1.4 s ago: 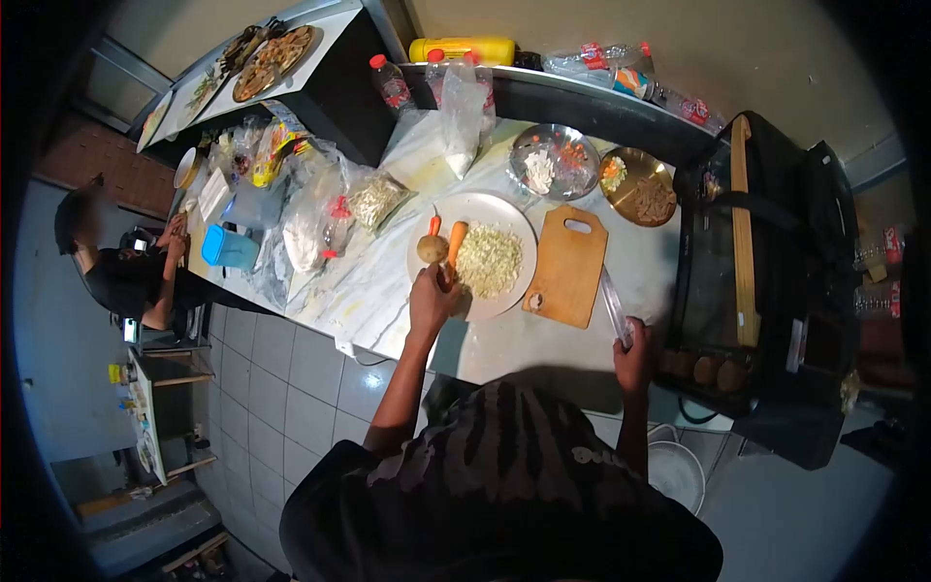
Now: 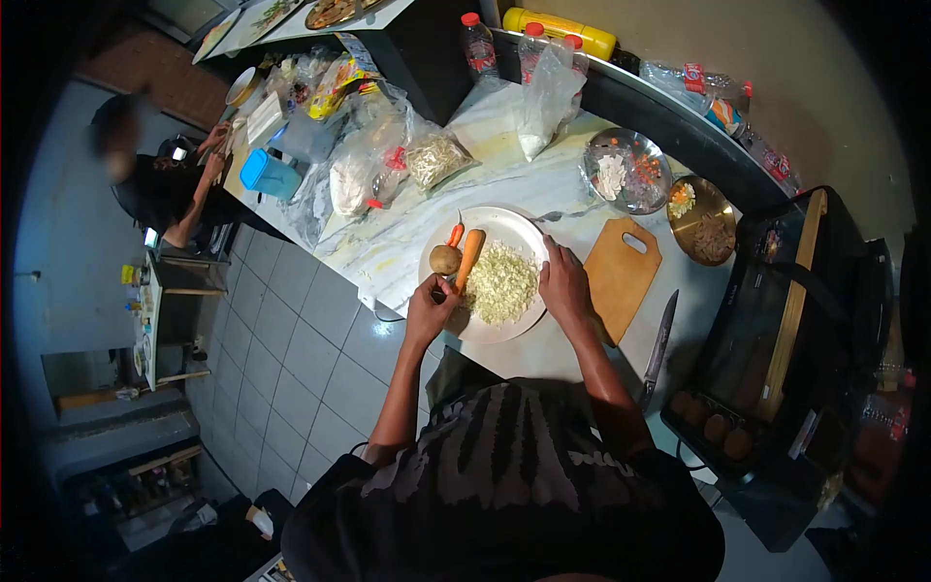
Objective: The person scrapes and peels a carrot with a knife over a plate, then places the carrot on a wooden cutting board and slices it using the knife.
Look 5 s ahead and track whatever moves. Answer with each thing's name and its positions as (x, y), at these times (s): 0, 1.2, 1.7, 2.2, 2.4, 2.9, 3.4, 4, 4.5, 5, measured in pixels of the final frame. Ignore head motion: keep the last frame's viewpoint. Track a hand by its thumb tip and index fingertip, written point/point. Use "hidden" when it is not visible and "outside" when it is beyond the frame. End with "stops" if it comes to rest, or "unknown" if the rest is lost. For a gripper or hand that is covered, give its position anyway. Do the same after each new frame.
large kitchen knife: (659, 352) (659, 352) (659, 352) (659, 352) (656, 353) (642, 352) (637, 363) (654, 346) (558, 234) (444, 181)
long orange carrot: (468, 260) (447, 306) (424, 321) (496, 351) (532, 342) (568, 306) (603, 275) (591, 264) (486, 229) (420, 182)
left hand: (457, 289)/(446, 291) (442, 320)/(438, 295) (413, 337)/(433, 328) (488, 352)/(489, 367) (536, 335)/(550, 339) (569, 309)/(578, 296) (613, 278)/(619, 260) (594, 260)/(602, 252) (484, 233)/(499, 212) (405, 187)/(420, 178)
right hand: (546, 261)/(549, 234) (486, 309)/(480, 282) (441, 376)/(456, 346) (624, 412)/(647, 408) (635, 402)/(658, 397) (644, 399)/(659, 394) (630, 405)/(646, 399) (645, 384)/(650, 375) (585, 305)/(588, 287) (498, 246)/(459, 211)

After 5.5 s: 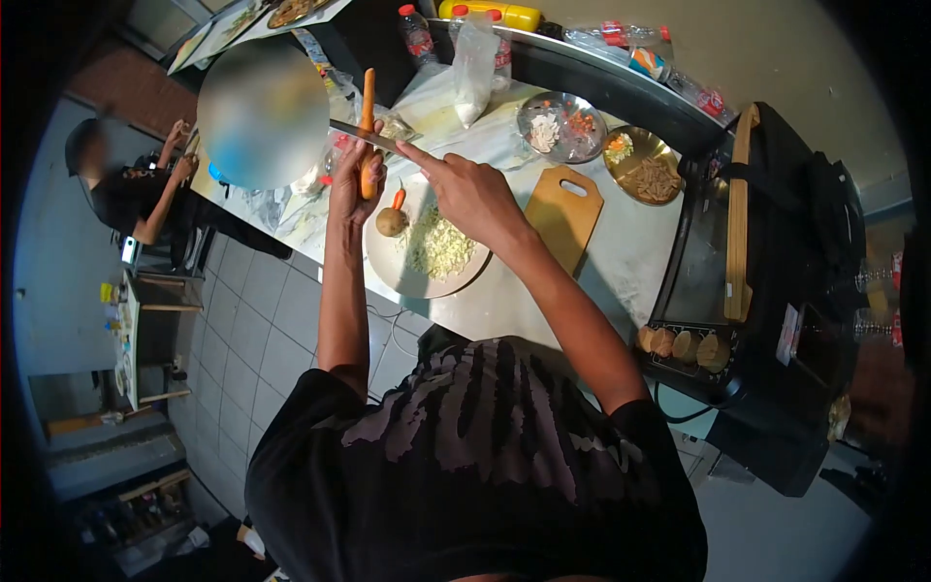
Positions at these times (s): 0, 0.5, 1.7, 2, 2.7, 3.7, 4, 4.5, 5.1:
large kitchen knife: (390, 144) (381, 141) (556, 211) (459, 122) (348, 139) (360, 151) (405, 140) (438, 132) (490, 173)
long orange carrot: (367, 134) (365, 136) (325, 150) (340, 134) (343, 140) (330, 133) (363, 139) (387, 130) (374, 135)
left hand: (361, 137)/(380, 119) (358, 138)/(369, 118) (325, 145)/(340, 140) (328, 125)/(351, 136) (325, 132)/(356, 116) (308, 137)/(333, 121) (349, 144)/(362, 138) (376, 134)/(384, 133) (364, 136)/(373, 138)
right hand: (430, 176)/(408, 141) (432, 169)/(410, 141) (558, 230)/(543, 226) (481, 149)/(474, 122) (399, 152)/(379, 125) (403, 162)/(394, 119) (442, 152)/(456, 120) (474, 150)/(487, 121) (520, 187)/(516, 162)

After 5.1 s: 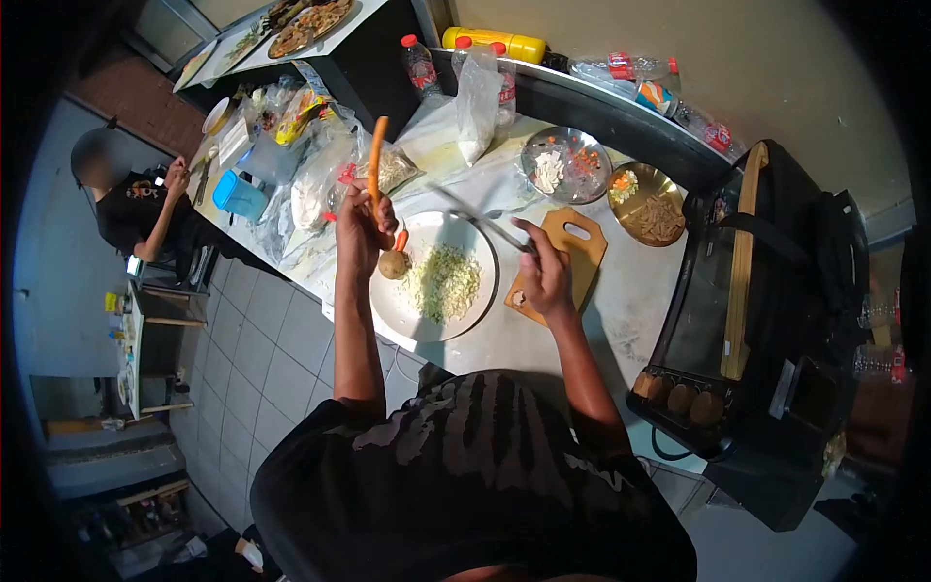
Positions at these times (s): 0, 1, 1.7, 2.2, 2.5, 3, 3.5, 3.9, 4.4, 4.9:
large kitchen knife: (492, 227) (448, 250) (298, 211) (265, 183) (242, 184) (249, 168) (251, 176) (243, 207) (241, 225) (516, 250)
long orange carrot: (374, 183) (317, 266) (307, 217) (279, 187) (263, 179) (272, 167) (268, 179) (259, 211) (252, 229) (327, 236)
left hand: (364, 185)/(373, 186) (305, 252)/(328, 258) (294, 208)/(313, 198) (262, 182)/(287, 162) (236, 174)/(272, 153) (245, 163)/(278, 144) (243, 170)/(271, 159) (235, 204)/(262, 193) (243, 231)/(255, 212) (327, 208)/(351, 218)
right hand: (521, 243)/(518, 215) (450, 288)/(452, 288) (325, 222)/(330, 202) (287, 198)/(298, 171) (260, 197)/(258, 159) (266, 178)/(258, 146) (271, 193)/(261, 156) (266, 219)/(254, 185) (263, 237)/(250, 201) (504, 249)/(519, 229)

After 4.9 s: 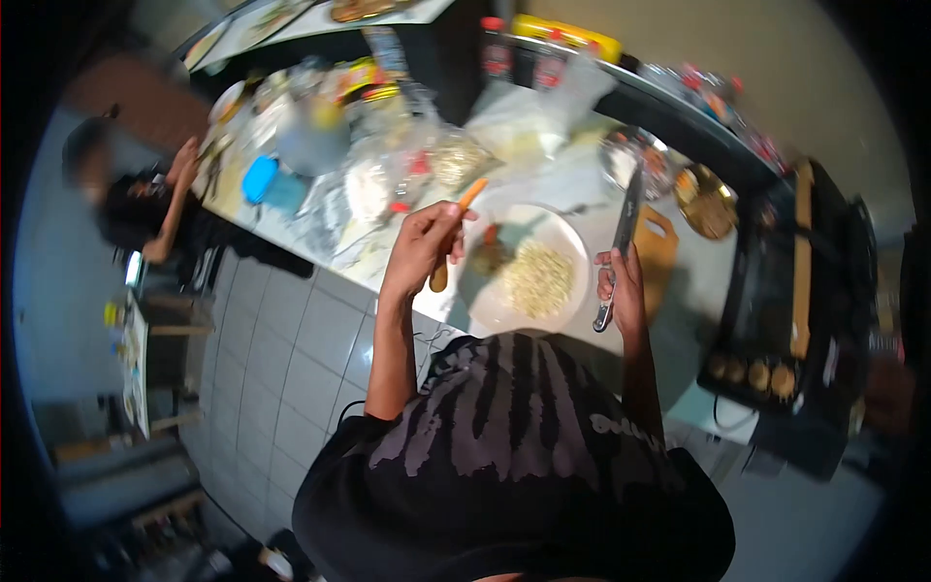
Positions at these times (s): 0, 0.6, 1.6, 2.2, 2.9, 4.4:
large kitchen knife: (621, 247) (666, 307) (657, 291) (662, 267) (657, 371) (662, 304)
long orange carrot: (448, 231) (619, 275) (626, 275) (614, 284) (604, 281) (613, 297)
wooden cutting board: (644, 262) (644, 262) (644, 262) (644, 262) (644, 262) (642, 310)
left hand: (454, 200)/(473, 211) (653, 276)/(647, 269) (650, 276)/(648, 267) (637, 259)/(639, 258) (630, 258)/(632, 254) (645, 296)/(642, 295)
right hand: (614, 247)/(619, 227) (654, 344)/(673, 313) (665, 339)/(661, 303) (654, 294)/(661, 289) (663, 389)/(668, 384) (660, 305)/(670, 285)

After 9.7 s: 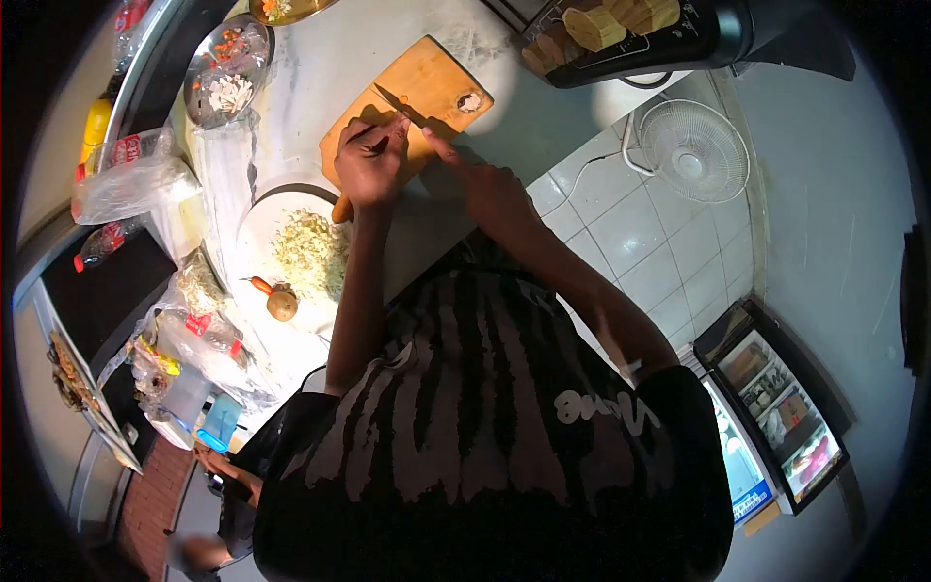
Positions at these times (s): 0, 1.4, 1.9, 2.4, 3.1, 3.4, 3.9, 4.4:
large kitchen knife: (419, 124) (412, 122) (449, 133) (427, 131) (440, 123) (448, 132) (446, 142) (439, 145)
right hand: (471, 179)/(432, 126) (466, 174)/(426, 124) (471, 165)/(451, 119) (473, 162)/(440, 129) (499, 150)/(459, 120) (501, 156)/(465, 128) (487, 184)/(464, 143) (475, 179)/(455, 147)

